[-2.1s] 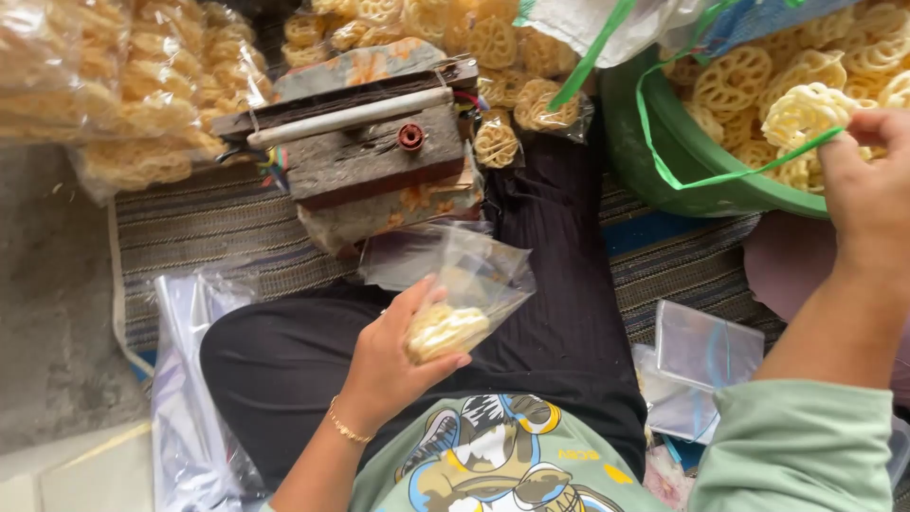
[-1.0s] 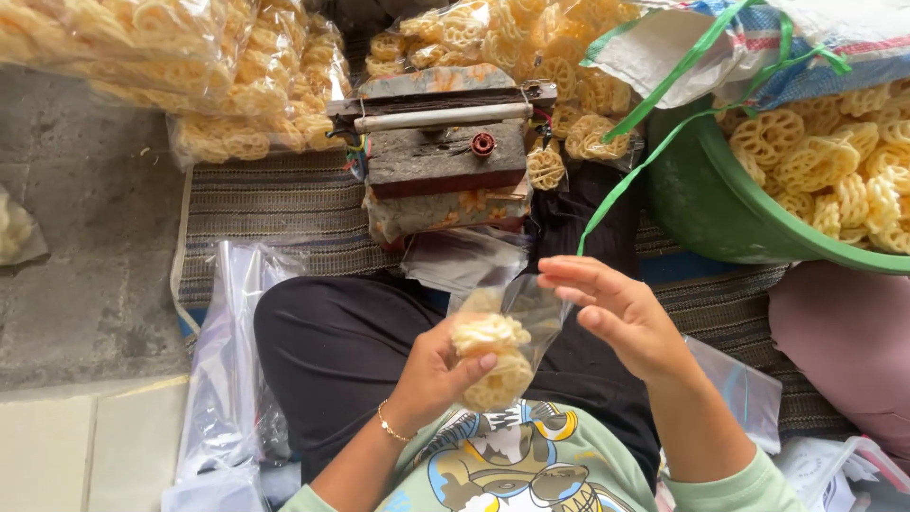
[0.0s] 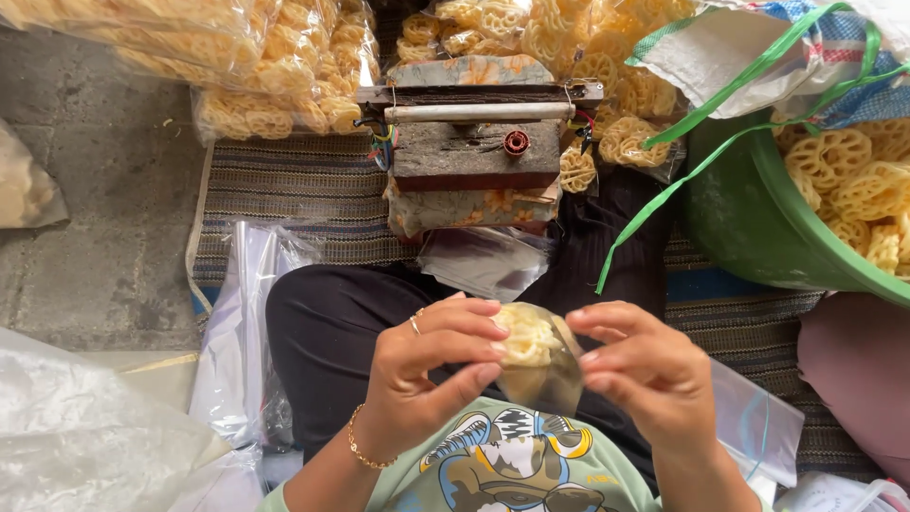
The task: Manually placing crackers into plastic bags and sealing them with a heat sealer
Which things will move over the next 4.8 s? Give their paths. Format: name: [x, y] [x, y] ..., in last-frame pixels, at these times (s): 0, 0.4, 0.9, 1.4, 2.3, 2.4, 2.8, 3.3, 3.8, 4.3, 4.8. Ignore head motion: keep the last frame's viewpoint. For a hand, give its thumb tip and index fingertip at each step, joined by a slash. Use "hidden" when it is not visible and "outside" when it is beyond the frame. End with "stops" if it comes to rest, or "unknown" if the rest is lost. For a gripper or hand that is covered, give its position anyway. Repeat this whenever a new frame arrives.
clear plastic bag with crackers: [533, 356] [507, 339] [516, 224] [501, 192] [498, 213] [514, 231] [536, 310] [567, 336] [572, 439] hidden hidden
pale wheel cracker: [525, 337] [503, 339] [516, 222] [489, 164] [496, 194] hidden hidden hidden hidden hidden hidden
left hand: [498, 377]/[499, 363] [449, 323]/[454, 315] [469, 216]/[468, 221] [450, 132]/[454, 136] [463, 174]/[471, 175] [503, 216]/[507, 213] [511, 299]/[515, 290] [459, 318]/[467, 306] [539, 496]/[540, 493] [482, 260]/[488, 248] [483, 278]/[478, 253]
right hand: [590, 386]/[588, 369] [591, 338]/[575, 331] [558, 210]/[554, 212] [548, 124]/[546, 133] [553, 164]/[558, 150] [514, 200]/[512, 196] [550, 277]/[544, 271] [621, 402]/[627, 313] [586, 478]/[572, 405] [741, 199]/[694, 139] [747, 349]/[721, 347]

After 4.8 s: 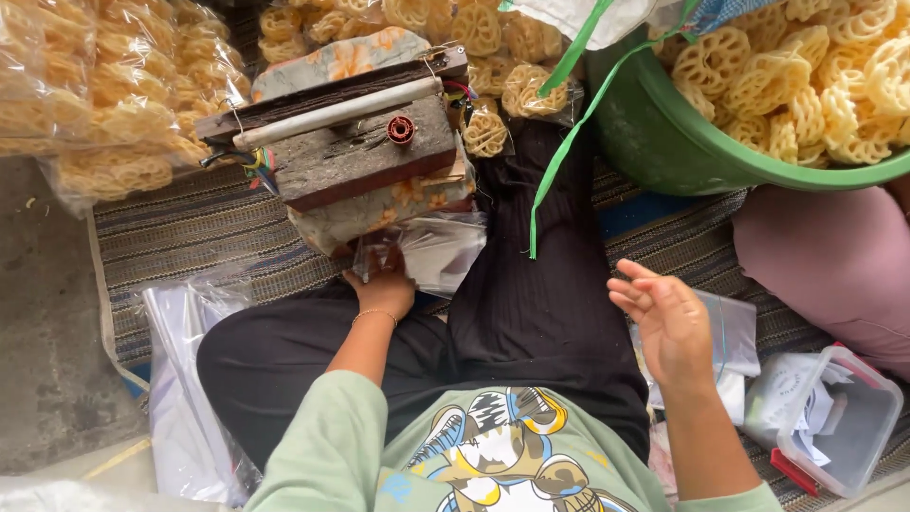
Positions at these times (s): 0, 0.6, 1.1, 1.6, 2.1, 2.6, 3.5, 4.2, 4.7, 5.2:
clear plastic bag: [387, 259] [499, 251] [494, 260] [406, 308] [383, 343] [373, 352] [466, 301] [483, 312] [454, 343] [488, 340]
pair of wheel crackers: hidden hidden hidden hidden [859, 72] [839, 86] [490, 276] [493, 296] [468, 332] [487, 348]
left hand: [410, 279]/[399, 253] [455, 328]/[387, 255] [428, 315]/[426, 298] [361, 319]/[362, 314] [345, 316]/[354, 314] [293, 323]/[284, 325] [448, 318]/[450, 266] [455, 321]/[462, 255] [435, 294]/[400, 213] [475, 383]/[470, 342]
right hand: [662, 284]/[639, 289] [516, 250]/[504, 251] [585, 242]/[559, 227] [757, 77]/[778, 27] [775, 110]/[841, 65] [862, 84]/[901, 41] [492, 307]/[498, 237] [514, 306]/[516, 276] [505, 318]/[485, 273] [512, 329]/[489, 312]

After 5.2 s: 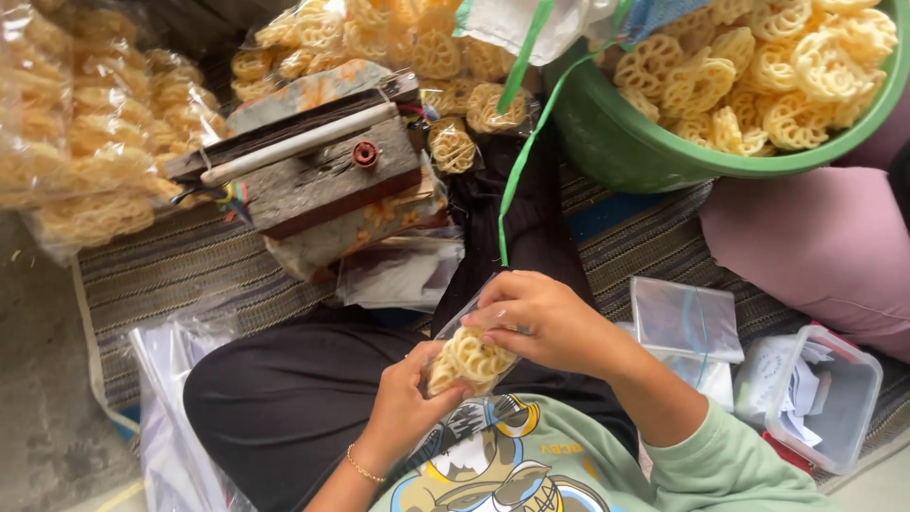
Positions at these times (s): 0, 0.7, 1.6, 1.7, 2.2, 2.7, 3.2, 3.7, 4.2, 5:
clear plastic bag: [471, 353] [485, 334] [487, 323] [488, 329] [508, 359] [528, 380] [512, 366] [497, 357] [461, 344] [457, 335]
pair of wheel crackers: [471, 360] [478, 356] [463, 343] [464, 350] [488, 377] [509, 405] [500, 395] [486, 387] [460, 369] [455, 361]
broken wheel cracker: hidden [727, 121] [529, 288] [529, 287] [530, 324] [535, 359] [508, 357] [492, 350] [458, 334] [453, 326]
left hand: [463, 396]/[456, 356] [470, 386]/[475, 329] [474, 380]/[450, 302] [476, 387]/[454, 308] [487, 408]/[493, 341] [523, 409]/[529, 356] [508, 385]/[517, 329] [494, 378]/[502, 324] [464, 363]/[464, 306] [459, 355]/[458, 300]
right hand: [492, 339]/[467, 324] [721, 132]/[746, 102] [560, 296]/[533, 265] [556, 287]/[535, 259] [559, 328]/[531, 308] [561, 339]/[545, 330] [627, 199]/[619, 185] [659, 92]/[679, 66] [757, 26]/outside [803, 124]/[821, 108]

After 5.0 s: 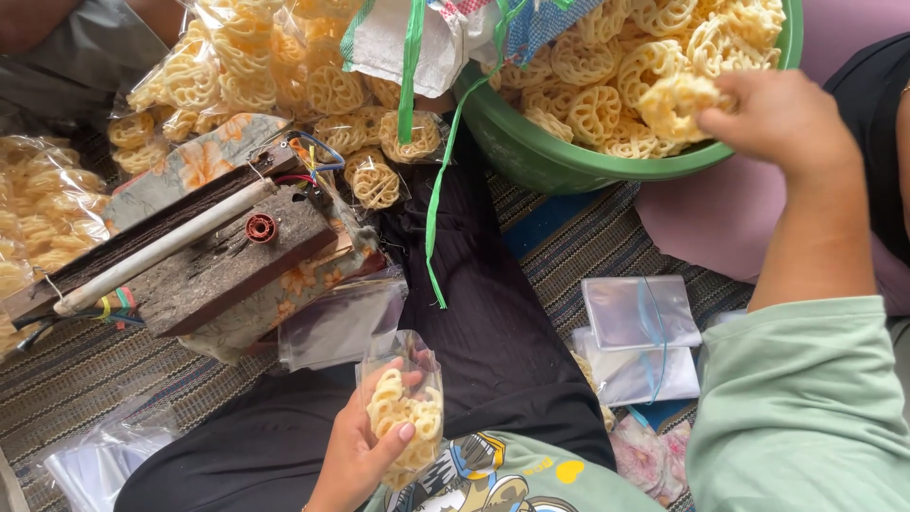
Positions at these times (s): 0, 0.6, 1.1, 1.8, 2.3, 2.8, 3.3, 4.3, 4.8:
clear plastic bag: [404, 408] [393, 408] [390, 409] [390, 410] [395, 405] [396, 405] [374, 397] [470, 481] [466, 485]
pair of wheel crackers: [407, 438] [404, 437] [401, 437] [401, 436] [406, 432] [405, 432] [391, 428] outside outside
broken wheel cracker: [398, 400] [389, 397] [386, 399] [386, 398] [391, 395] [391, 393] [355, 370] [468, 459] [470, 467]
round wheel cracker: [682, 105] [633, 96] [632, 102] [632, 102] hidden hidden hidden hidden hidden
pale wheel cracker: hidden [735, 45] [735, 45] [734, 46] [643, 70] [646, 93] stops
left hand: [409, 432]/[401, 367] [402, 424]/[388, 360] [397, 425]/[381, 362] [398, 424]/[380, 360] [403, 421]/[385, 359] [403, 420]/[388, 356] [357, 391]/[329, 324] [479, 498]/[450, 368] outside/[444, 384]
right hand: [711, 122]/[726, 101] [669, 127]/[662, 99] [710, 93]/[721, 98] [712, 77]/[751, 23] [643, 107]/[660, 54] [770, 53]/[772, 25] [728, 19]/outside [506, 413]/[493, 427] [507, 456]/[478, 429]

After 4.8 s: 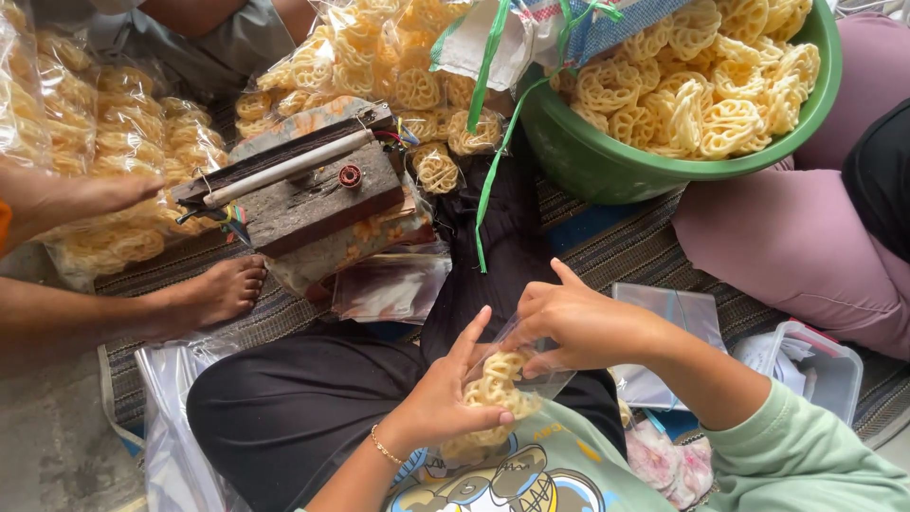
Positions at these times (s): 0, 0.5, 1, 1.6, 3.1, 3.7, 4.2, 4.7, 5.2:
clear plastic bag: [495, 395] [492, 383] [474, 388] [478, 357] [355, 275] [348, 235] [349, 237] [347, 285] [385, 336]
pair of wheel crackers: [479, 427] [478, 421] [464, 414] [475, 379] [359, 280] [359, 259] [359, 262] [368, 292] [384, 345]
broken wheel cracker: [500, 381] [500, 352] [485, 370] [481, 350] [353, 269] [343, 222] [343, 223] [360, 257] [390, 319]
left hand: [506, 422]/[487, 311] [507, 408]/[483, 305] [479, 371]/[489, 340] [476, 362]/[472, 313] [308, 284]/[306, 291] [287, 200]/[291, 202] [286, 200]/[289, 205] [338, 269]/[338, 263] [344, 314]/[345, 309]
right hand: [534, 379]/[511, 354] [522, 341]/[533, 331] [516, 359]/[525, 361] [528, 335]/[522, 331] [380, 229]/[373, 231] [364, 166]/[366, 171] [365, 168]/[366, 170] [331, 254]/[325, 247] [413, 282]/[417, 287]

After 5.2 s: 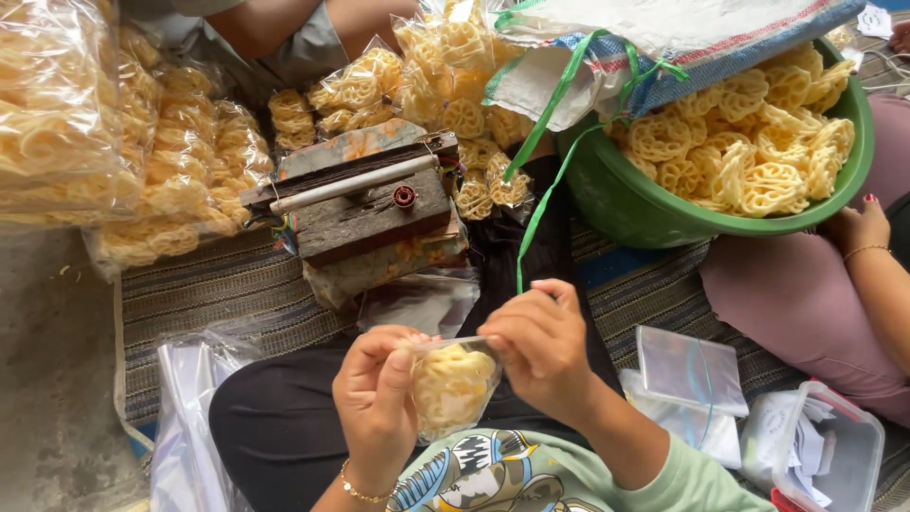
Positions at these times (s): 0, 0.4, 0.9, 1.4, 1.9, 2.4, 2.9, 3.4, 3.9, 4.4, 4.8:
clear plastic bag: [449, 384] [460, 433] [543, 496] hidden hidden hidden hidden hidden hidden hidden hidden
clear packet of wheel crackers: hidden hidden hidden hidden hidden [648, 387] [648, 403] [671, 393] [590, 386] [514, 403] [491, 395]
pair of wheel crackers: [448, 394] [460, 436] hidden hidden hidden hidden hidden hidden hidden hidden hidden
left hand: [408, 357]/[409, 352] [451, 501]/[422, 332] outside/[517, 505] [451, 350]/[449, 349] [471, 353]/[467, 361] [453, 341]/[442, 341] [473, 338]/[460, 315] [449, 327]/[441, 299] [603, 390]/[620, 379] [524, 382]/[530, 369] [501, 378]/[474, 337]
right hand: [482, 332]/[485, 337] [460, 480]/[451, 386] [502, 469]/[472, 410] [583, 281]/[544, 241] [633, 365]/[622, 364] [678, 380]/[682, 398] [646, 413]/[654, 382] [691, 358]/[690, 356] [591, 322]/[580, 306] [541, 379]/[535, 374] [534, 355]/[518, 351]

